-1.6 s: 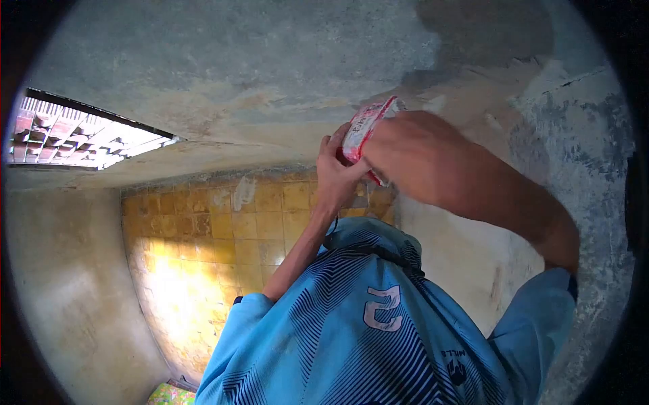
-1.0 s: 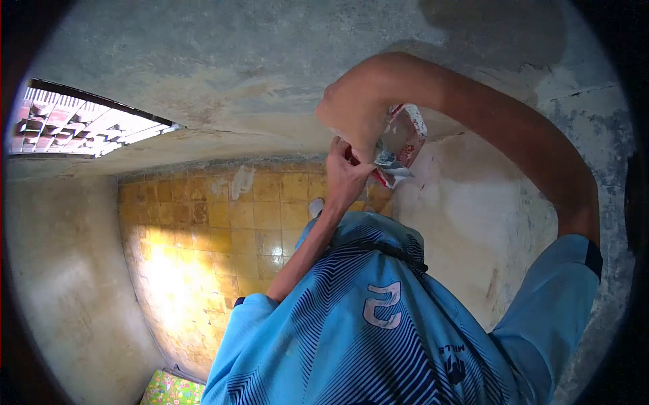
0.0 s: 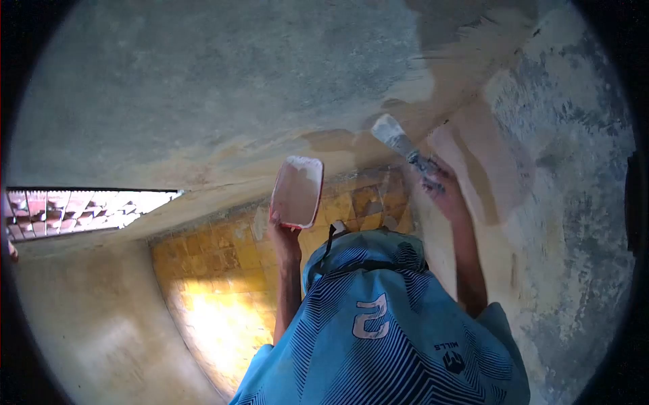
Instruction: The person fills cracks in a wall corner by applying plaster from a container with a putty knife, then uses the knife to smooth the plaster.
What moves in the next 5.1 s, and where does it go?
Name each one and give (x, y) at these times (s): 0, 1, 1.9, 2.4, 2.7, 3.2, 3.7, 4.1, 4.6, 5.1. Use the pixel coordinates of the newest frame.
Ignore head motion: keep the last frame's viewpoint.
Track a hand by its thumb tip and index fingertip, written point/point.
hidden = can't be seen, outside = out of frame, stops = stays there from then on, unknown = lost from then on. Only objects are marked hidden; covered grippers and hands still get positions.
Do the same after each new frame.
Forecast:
red plastic plaster container: (298, 192) (258, 220) (257, 222) (257, 220) (257, 222) (264, 223) (272, 208) (318, 196) (293, 211) (282, 212)
putty knife: (408, 151) (380, 132) (374, 121) (374, 124) (352, 123) (363, 120) (339, 198) (392, 162) (380, 140) (360, 130)
left hand: (274, 213)/(278, 198) (232, 237)/(243, 223) (231, 238)/(243, 225) (230, 237)/(241, 224) (230, 240)/(240, 226) (240, 239)/(250, 226) (245, 228)/(256, 212) (285, 211)/(296, 197) (264, 226)/(275, 212) (256, 229)/(264, 213)
right hand: (432, 171)/(426, 158) (364, 138)/(374, 136) (357, 126)/(367, 127) (355, 128)/(367, 128) (331, 132)/(343, 129) (342, 127)/(354, 126) (328, 204)/(335, 191) (386, 179)/(384, 167) (368, 143)/(384, 143) (344, 135)/(359, 135)

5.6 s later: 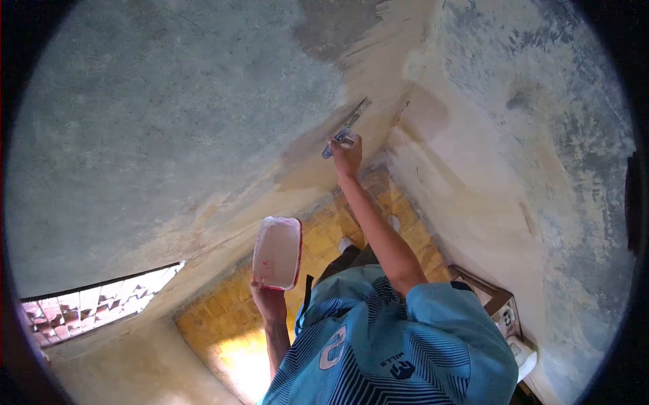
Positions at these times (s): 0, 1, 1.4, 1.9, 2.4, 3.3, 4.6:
red plastic plaster container: (277, 253) (327, 199) (387, 165) (402, 148) (408, 147) (402, 141) (393, 145)
putty knife: (346, 128) (392, 197) (412, 167) (423, 149) (428, 149) (458, 139) (507, 13)
left hand: (257, 278)/(262, 259) (303, 237)/(304, 205) (376, 210)/(361, 166) (400, 189)/(375, 154) (405, 181)/(377, 150) (388, 169)/(380, 147) (368, 175)/(373, 154)
right hand: (330, 138)/(345, 134) (426, 215)/(417, 195) (435, 177)/(424, 152) (439, 156)/(435, 139) (449, 154)/(438, 136) (488, 155)/(474, 137) (527, 32)/(530, 18)

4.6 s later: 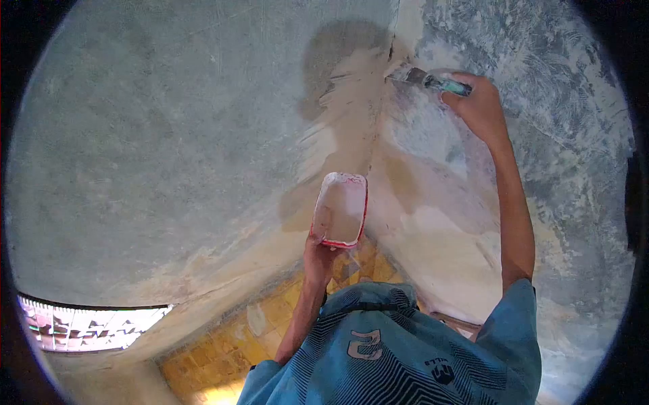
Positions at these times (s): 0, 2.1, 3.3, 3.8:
red plastic plaster container: (341, 210) (307, 231) (282, 249) (279, 258)
putty knife: (428, 81) hidden (409, 81) (365, 81)
left hand: (319, 234)/(328, 217) (289, 257)/(297, 240) (263, 276)/(270, 258) (259, 281)/(269, 264)
right hand: (444, 94)/(452, 77) outside (406, 97)/(419, 79) (350, 97)/(361, 80)

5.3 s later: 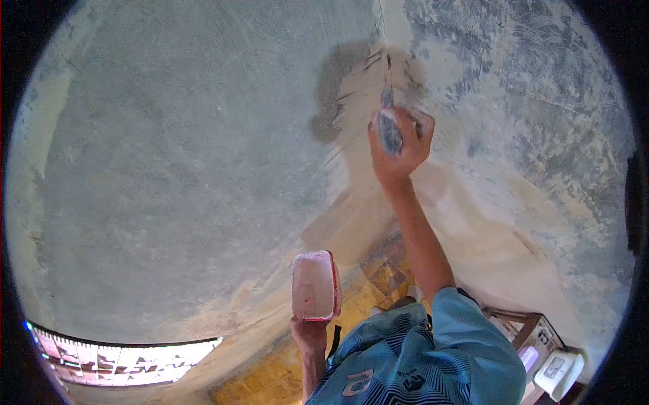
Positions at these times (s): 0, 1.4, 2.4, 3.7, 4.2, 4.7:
red plastic plaster container: (315, 286) (328, 277) (339, 248) (310, 229) (315, 249) (305, 260)
putty knife: (387, 111) (370, 118) (397, 170) (447, 187) (447, 108) (413, 68)
left hand: (298, 312)/(305, 295) (313, 305)/(317, 287) (318, 279)/(322, 260) (285, 262)/(292, 241) (290, 283)/(297, 261) (278, 287)/(287, 267)
right hand: (372, 121)/(383, 107) (355, 124)/(361, 109) (440, 178)/(433, 149) (476, 207)/(475, 191) (465, 123)/(468, 115) (410, 81)/(422, 66)

